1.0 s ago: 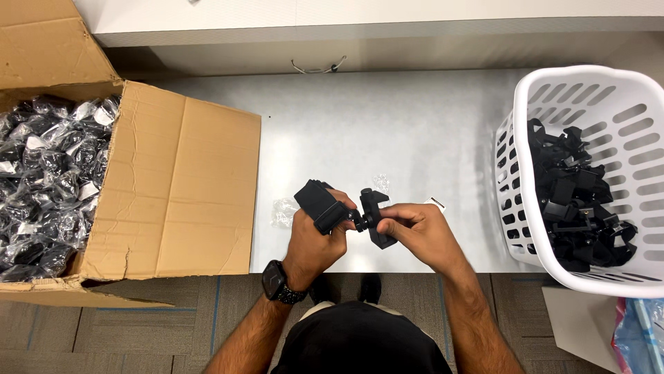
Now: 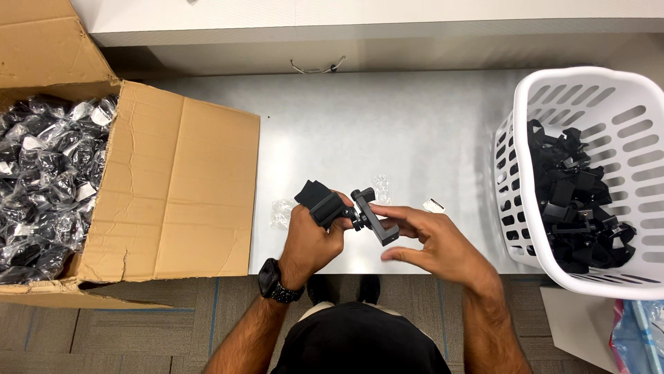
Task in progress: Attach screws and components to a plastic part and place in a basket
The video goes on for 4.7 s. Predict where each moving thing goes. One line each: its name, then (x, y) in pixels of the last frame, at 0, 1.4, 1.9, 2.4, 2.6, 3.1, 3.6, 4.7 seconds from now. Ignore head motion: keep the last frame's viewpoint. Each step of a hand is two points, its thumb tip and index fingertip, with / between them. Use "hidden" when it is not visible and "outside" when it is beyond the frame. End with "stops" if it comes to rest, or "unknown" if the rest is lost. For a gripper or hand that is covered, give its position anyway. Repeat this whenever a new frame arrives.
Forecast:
black head strap with phone clamp: (345, 213) (348, 208) (347, 214) (357, 225) (359, 234) (353, 223) stops
left hand: (357, 217)/(352, 206) (358, 214)/(351, 203) (359, 214)/(358, 211) (364, 215)/(368, 208) (363, 225)/(370, 228) (361, 226)/(357, 218) (372, 219)/(350, 231) (362, 230)/(354, 223)
right hand: (383, 259)/(374, 208) (379, 231)/(371, 203) (374, 206)/(381, 214) (373, 252)/(372, 186) (375, 265)/(358, 206) (375, 272)/(362, 212) (375, 213)/(396, 247) (364, 243)/(367, 237)

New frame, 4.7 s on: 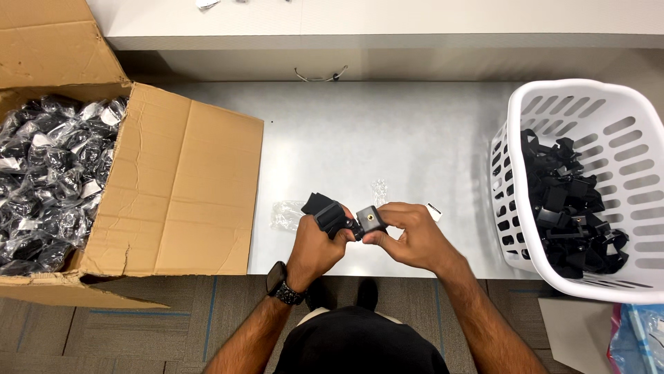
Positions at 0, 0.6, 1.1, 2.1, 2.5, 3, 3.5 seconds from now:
black head strap with phone clamp: (347, 220) (347, 220) (353, 208) (375, 227) (379, 217) (387, 221) (443, 206)
left hand: (359, 226)/(351, 220) (353, 221)/(351, 230) (365, 213)/(359, 199) (378, 235)/(367, 239) (348, 243)/(347, 244) (312, 242)/(357, 195) (365, 235)/(380, 205)
right hand: (360, 236)/(363, 231) (360, 211)/(360, 230) (371, 205)/(363, 218) (385, 227)/(373, 226) (410, 210)/(387, 211) (452, 208)/(418, 190) (497, 206)/(478, 192)

